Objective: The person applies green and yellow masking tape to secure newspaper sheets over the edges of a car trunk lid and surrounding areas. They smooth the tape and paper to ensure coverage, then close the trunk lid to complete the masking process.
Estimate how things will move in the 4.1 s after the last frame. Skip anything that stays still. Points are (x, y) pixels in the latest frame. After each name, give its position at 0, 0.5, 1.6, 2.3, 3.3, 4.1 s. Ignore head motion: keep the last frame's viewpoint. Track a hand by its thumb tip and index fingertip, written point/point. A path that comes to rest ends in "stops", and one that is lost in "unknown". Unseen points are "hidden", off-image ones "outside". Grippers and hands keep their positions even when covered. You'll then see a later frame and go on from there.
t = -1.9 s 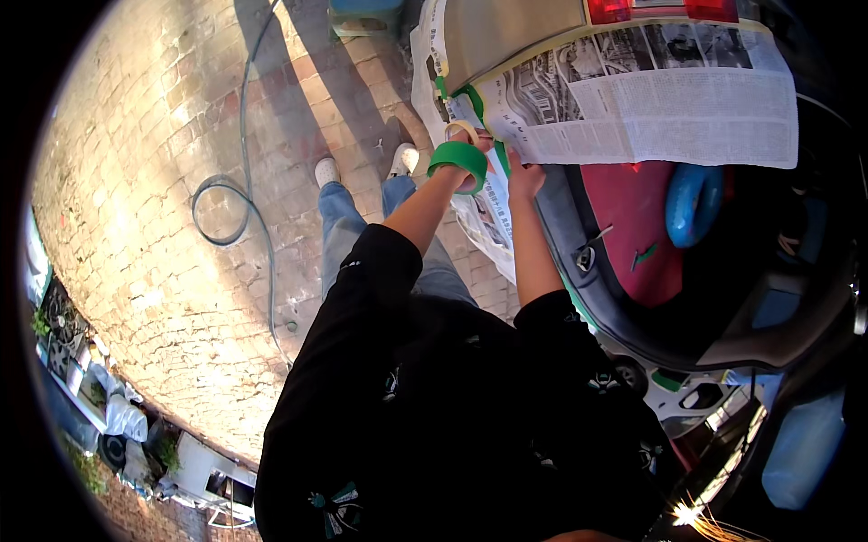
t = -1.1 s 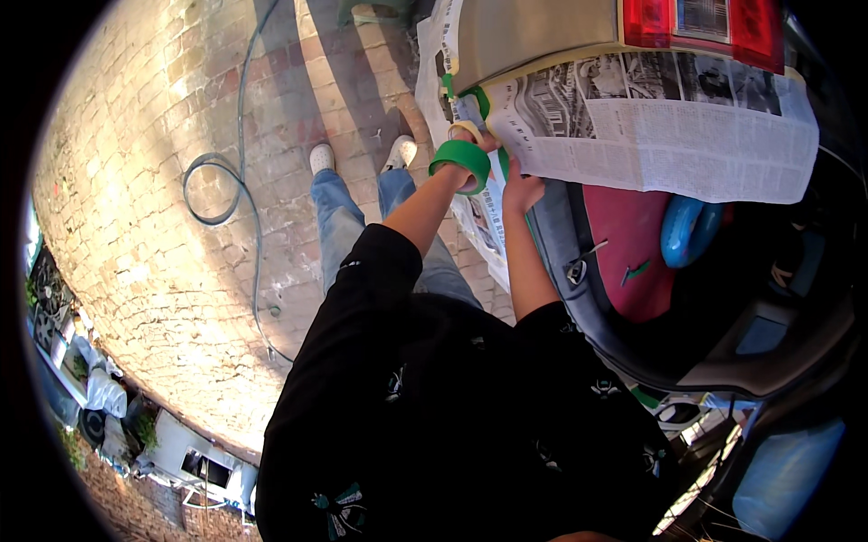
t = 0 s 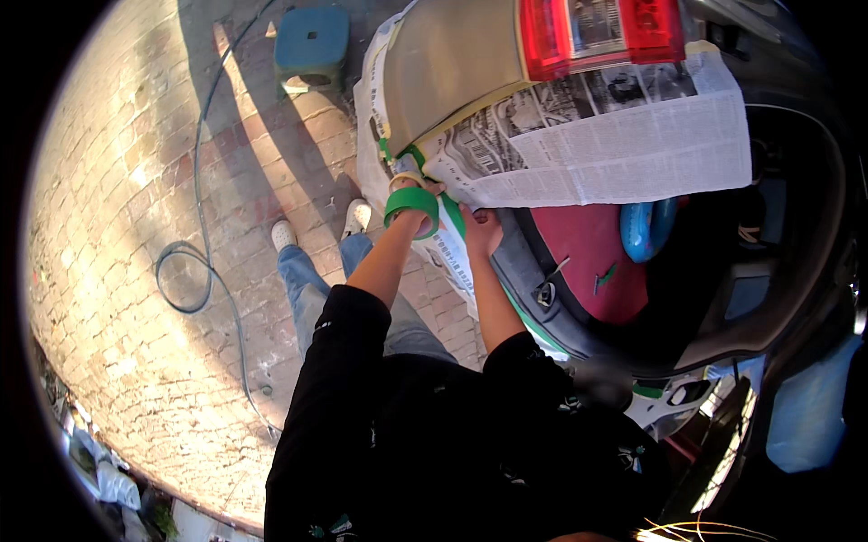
yellow masking tape roll: (407, 183) (400, 183) (400, 186) (380, 202) (287, 283) (377, 267)
green masking tape roll: (412, 209) (402, 209) (411, 213) (384, 228) (281, 317) (349, 311)
left hand: (441, 188)/(422, 182) (436, 179)/(432, 180) (429, 177)/(418, 174) (409, 195)/(401, 190) (318, 291)/(313, 282) (401, 298)/(403, 286)
right hand: (462, 206)/(474, 218) (454, 213)/(467, 213) (463, 217)/(472, 221) (416, 174)/(423, 155) (456, 209)/(458, 212) (412, 268)/(405, 250)

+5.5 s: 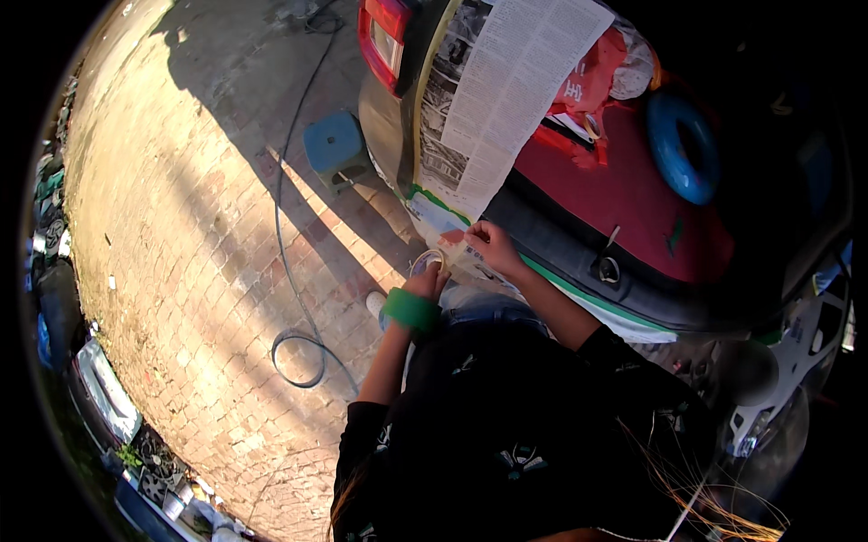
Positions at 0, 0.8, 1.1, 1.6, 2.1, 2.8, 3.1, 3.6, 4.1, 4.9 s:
yellow masking tape roll: (429, 266) (426, 269) hidden hidden hidden hidden hidden (422, 225) (425, 229) (439, 231)
green masking tape roll: (412, 310) (420, 298) (408, 288) (442, 254) (449, 254) (452, 249) (452, 249) (443, 244) (439, 247) (455, 246)
left hand: (446, 275)/(439, 270) (434, 265)/(434, 265) (420, 263)/(418, 259) (457, 224)/(457, 224) (457, 224)/(455, 225) (460, 218)/(459, 219) (460, 218)/(459, 219) (462, 217)/(447, 223) (453, 219)/(448, 226) (473, 224)/(467, 227)
right hand: (464, 240)/(465, 240) (461, 260)/(465, 258) (468, 251)/(473, 249) (477, 228)/(480, 228) (475, 233)/(478, 232) (479, 230)/(486, 231) (481, 226)/(487, 229) (483, 231)/(496, 233) (471, 228)/(489, 227) (485, 224)/(492, 221)

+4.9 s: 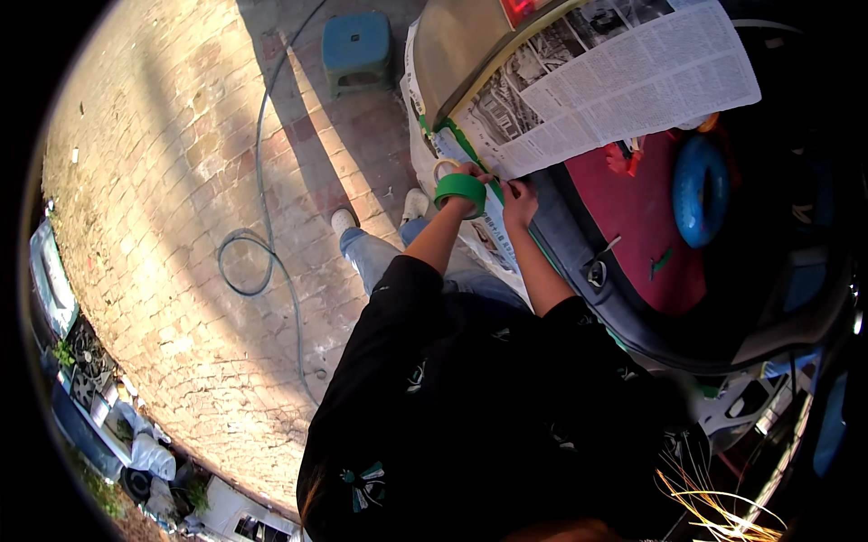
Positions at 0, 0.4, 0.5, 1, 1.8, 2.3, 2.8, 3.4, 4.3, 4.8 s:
yellow masking tape roll: (449, 171) (449, 170) (448, 169) (449, 171) (443, 165) (437, 144) (439, 138) (351, 224) (445, 339) (527, 415)
green masking tape roll: (460, 192) (462, 192) (461, 191) (462, 191) (458, 184) (454, 169) (452, 158) (360, 247) (437, 363) (508, 416)
left hand: (488, 177)/(479, 177) (489, 175)/(482, 176) (490, 175)/(481, 176) (491, 174)/(482, 175) (481, 163)/(472, 167) (463, 134)/(461, 136) (455, 130)/(459, 133) (386, 228)/(383, 204) (461, 371)/(488, 356) (521, 418)/(542, 410)
right hand: (502, 182)/(509, 181) (501, 183)/(506, 183) (499, 184)/(505, 184) (497, 180)/(505, 181) (487, 173)/(506, 164) (486, 172)/(507, 161) (488, 180)/(503, 173) (505, 197)/(522, 198) (480, 370)/(478, 369) (534, 417)/(532, 415)

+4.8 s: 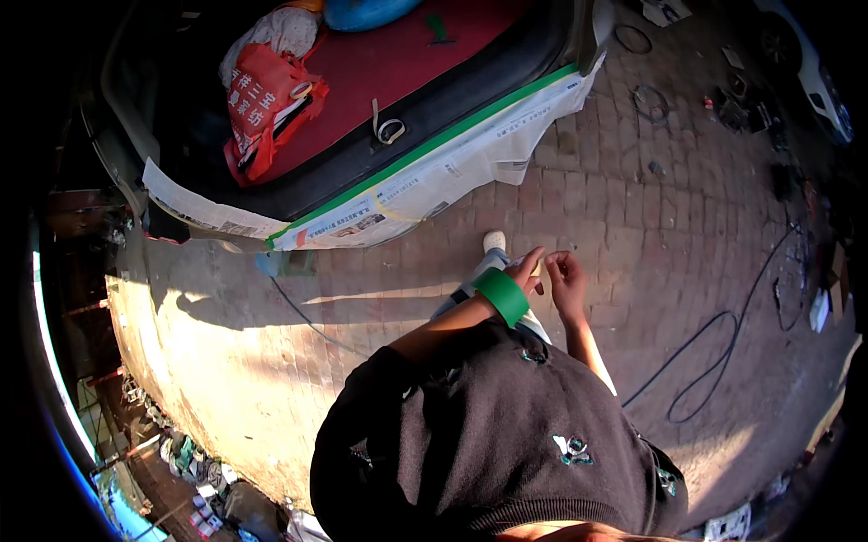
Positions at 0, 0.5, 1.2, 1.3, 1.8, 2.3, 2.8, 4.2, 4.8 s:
yellow masking tape roll: (534, 268) (625, 163) (681, 27) (675, 8) outside hidden hidden hidden hidden
green masking tape roll: (502, 295) (583, 176) (679, 47) (688, 20) outside hidden hidden hidden hidden
left hand: (537, 278)/(541, 243) (621, 172)/(630, 159) (689, 34)/(682, 29) (681, 12)/(673, 7) outside unknown
right hand: (550, 258)/(549, 259) (648, 154)/(650, 156) (714, 49)/(715, 47) (708, 26)/(708, 19) outside outside outside outside outside

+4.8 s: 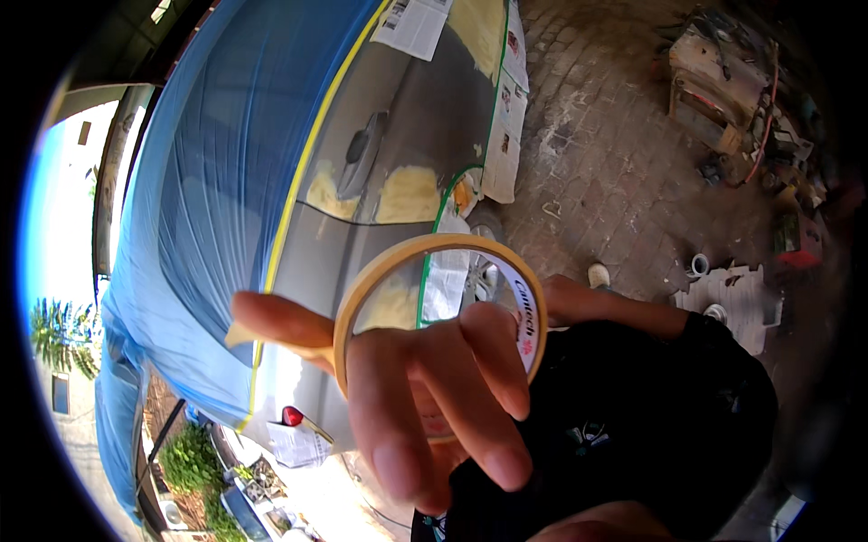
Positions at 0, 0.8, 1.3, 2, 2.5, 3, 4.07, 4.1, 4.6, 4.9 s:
yellow masking tape roll: (441, 336) (430, 79) (429, 94) (432, 52) (438, 55) (433, 53) (429, 67) (429, 67) (434, 69) (460, 75)
green masking tape roll: (443, 377) (457, 138) (473, 113) (511, 36) (517, 40) (513, 40) (509, 60) (508, 62) (515, 63) (549, 63)
newspaper sheet edged with yellow tape: (414, 20) (414, 20) (410, 19) outside outside (421, 11) (423, 7) (424, 0) outside (445, 6)
left hand: (395, 478)/(234, 256) (435, 71)/(405, 67) (418, 71)/(423, 83) (413, 54)/(418, 53) (418, 59)/(423, 57) (417, 55)/(419, 55) (429, 53)/(432, 53) (429, 53)/(433, 54) (433, 51)/(437, 52) (457, 60)/(464, 61)
right hand: (525, 322)/(530, 316) (491, 44)/(491, 44) outside/(467, 2) outside outside outside outside outside outside outside

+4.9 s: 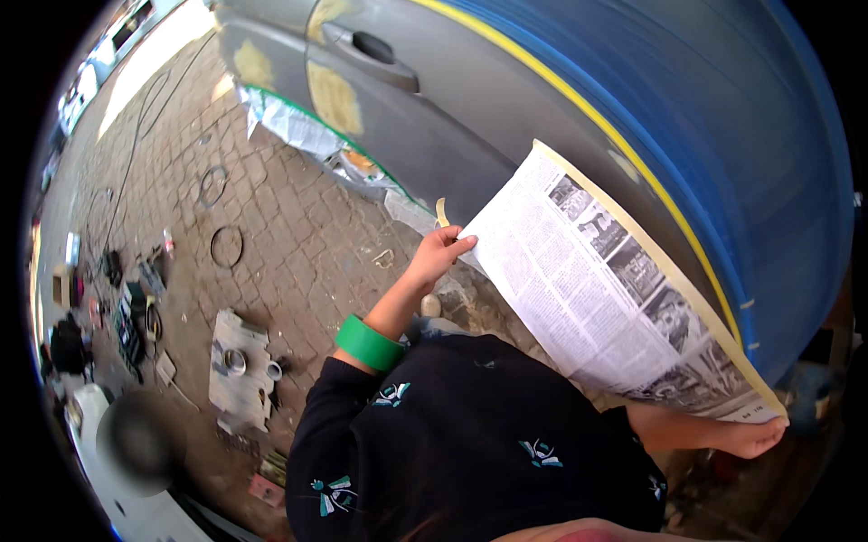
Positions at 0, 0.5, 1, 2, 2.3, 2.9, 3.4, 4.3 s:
yellow masking tape roll: (445, 228) (278, 291) (191, 330) (114, 208) (108, 158) (136, 69) (160, 32) outside
green masking tape roll: (369, 343) (329, 423) (239, 395) (118, 258) (102, 207) (116, 113) (134, 70) outside
newspaper sheet edged with yellow tape: (610, 291) (413, 266) (163, 232) (129, 124) (130, 94) (160, 46) (187, 14) outside
left hand: (475, 239)/(470, 248) (317, 311)/(321, 315) (211, 298)/(191, 298) (127, 198)/(127, 195) (119, 153)/(120, 152) (145, 70)/(146, 68) (165, 33)/(167, 32) outside
right hand: (782, 421)/(781, 416) (630, 145)/(630, 145) (121, 104)/(135, 88) (121, 60)/(125, 55) (135, 44)/(138, 35) (176, 10)/(182, 1) outside (215, 15)/(216, 18)

